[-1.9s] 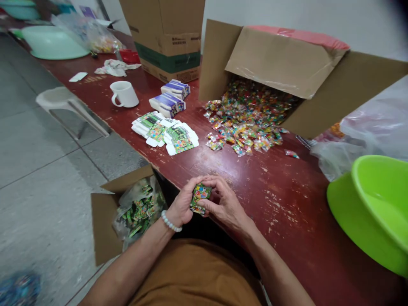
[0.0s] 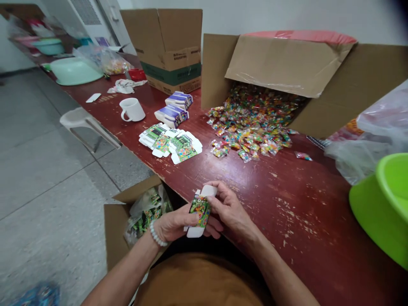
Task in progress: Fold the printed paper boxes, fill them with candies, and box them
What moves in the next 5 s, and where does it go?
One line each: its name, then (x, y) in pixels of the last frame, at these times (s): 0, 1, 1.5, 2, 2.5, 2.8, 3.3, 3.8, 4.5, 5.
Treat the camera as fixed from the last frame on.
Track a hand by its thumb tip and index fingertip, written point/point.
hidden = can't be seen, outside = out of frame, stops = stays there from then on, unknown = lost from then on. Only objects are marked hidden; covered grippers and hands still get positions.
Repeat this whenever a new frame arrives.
green printed paper box: (200, 211) (205, 210) (212, 206) (205, 219) (208, 213) (208, 211) (204, 201) (190, 189) (210, 204) (206, 210)
small clear candy packet: hidden hidden hidden hidden hidden hidden (225, 148) (231, 157) hidden hidden
left hand: (201, 222)/(216, 220) (219, 211)/(220, 211) (212, 203)/(206, 189) (210, 200)/(203, 193) (205, 186)/(223, 195) (206, 185)/(223, 197) (209, 194)/(206, 185) (191, 185)/(181, 181) (218, 208)/(220, 191) (210, 188)/(220, 197)
right hand: (206, 197)/(204, 189) (212, 201)/(206, 197) (218, 195)/(219, 190) (215, 199)/(215, 201) (210, 196)/(211, 197) (212, 191)/(212, 195) (223, 152)/(223, 147) (234, 154)/(232, 154) (219, 185)/(216, 190) (215, 190)/(212, 193)

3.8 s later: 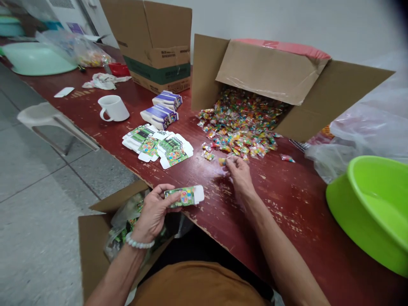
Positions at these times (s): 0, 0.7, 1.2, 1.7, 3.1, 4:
green printed paper box: (183, 197) (205, 214) (201, 219) (197, 220) (194, 224) hidden
left hand: (183, 193)/(172, 189) (214, 217)/(214, 198) (204, 195)/(214, 204) (200, 193)/(211, 194) (195, 205)/(199, 202) (179, 162)/(173, 152)
right hand: (227, 158)/(224, 158) (214, 192)/(210, 198) (209, 198)/(206, 201) (203, 208)/(202, 211) (191, 237)/(191, 204) (190, 210)/(186, 205)

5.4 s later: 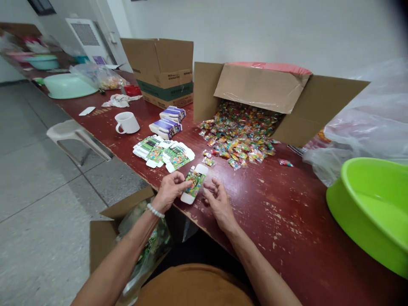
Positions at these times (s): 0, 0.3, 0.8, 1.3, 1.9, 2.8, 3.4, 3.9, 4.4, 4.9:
green printed paper box: (194, 184) (203, 202) (210, 195) (205, 202) (210, 201) (202, 214) (201, 209) (196, 237) (171, 233) (192, 219)
small clear packet of yellow candy: (208, 162) (208, 162) (208, 162) (208, 162) (208, 162) (208, 162) (208, 162) (208, 160) (202, 179) (198, 204)
left hand: (194, 180)/(183, 183) (203, 210)/(214, 205) (220, 218)/(218, 205) (216, 205)/(217, 209) (212, 202)/(204, 185) (203, 189)/(215, 194) (201, 186)/(213, 190) (201, 227)/(200, 222) (176, 238)/(180, 232) (197, 226)/(199, 213)
right hand: (205, 189)/(210, 180) (208, 189)/(206, 185) (200, 204)/(210, 181) (209, 193)/(204, 191) (217, 193)/(216, 187) (210, 201)/(207, 204) (204, 197)/(204, 203) (210, 160)/(213, 159) (208, 177)/(207, 180) (204, 196)/(200, 199)

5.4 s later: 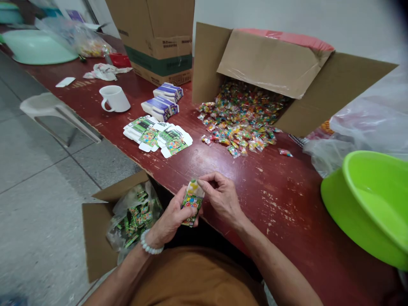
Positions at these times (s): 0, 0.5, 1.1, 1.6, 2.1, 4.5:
green printed paper box: (191, 207) (188, 205) (187, 209) (185, 206) (149, 214) hidden
green printed paper box: (174, 140) (174, 140) (174, 140) (174, 140) (174, 140) (196, 206)
left hand: (198, 210)/(200, 191) (188, 183)/(198, 191) (184, 181)/(202, 184) (187, 185)/(196, 181) (154, 203)/(155, 194) (211, 208)/(211, 208)
right hand: (200, 182)/(199, 186) (199, 186)/(198, 181) (193, 194)/(194, 196) (182, 223)/(183, 192) (182, 214)/(188, 179) unknown

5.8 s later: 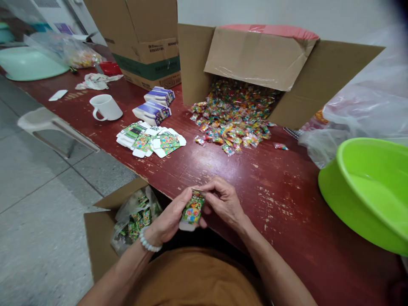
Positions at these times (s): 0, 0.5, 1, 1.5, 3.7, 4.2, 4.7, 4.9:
green printed paper box: (193, 209) (195, 205) (190, 202) (163, 241) (184, 211) (181, 217) stops
left hand: (194, 189)/(201, 192) (192, 183)/(207, 207) (192, 185)/(198, 182) (162, 251)/(170, 233) (187, 190)/(198, 189) (184, 188)/(199, 186) (186, 189)/(200, 187) (187, 190)/(197, 185)
right hand: (203, 192)/(199, 194) (196, 187)/(200, 190) (197, 174)/(195, 176) (199, 149)/(195, 149) unknown

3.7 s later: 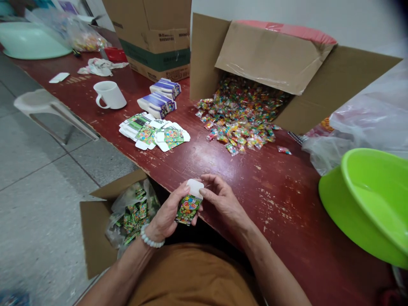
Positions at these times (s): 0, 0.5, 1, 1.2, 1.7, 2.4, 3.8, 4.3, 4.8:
green printed paper box: (189, 207) (187, 212) (188, 212) (187, 212) (157, 212) hidden hidden hidden hidden
green printed paper box: (172, 136) (172, 136) (172, 136) (172, 136) (172, 136) (172, 136) (191, 198) (201, 191) (201, 203)
left hand: (191, 186)/(201, 185) (187, 183)/(202, 183) (190, 184)/(203, 183) (190, 185)/(200, 182) (159, 199)/(162, 191) (174, 140)/(168, 133) (208, 199)/(207, 195) (206, 196)/(201, 175) (206, 188)/(198, 184)

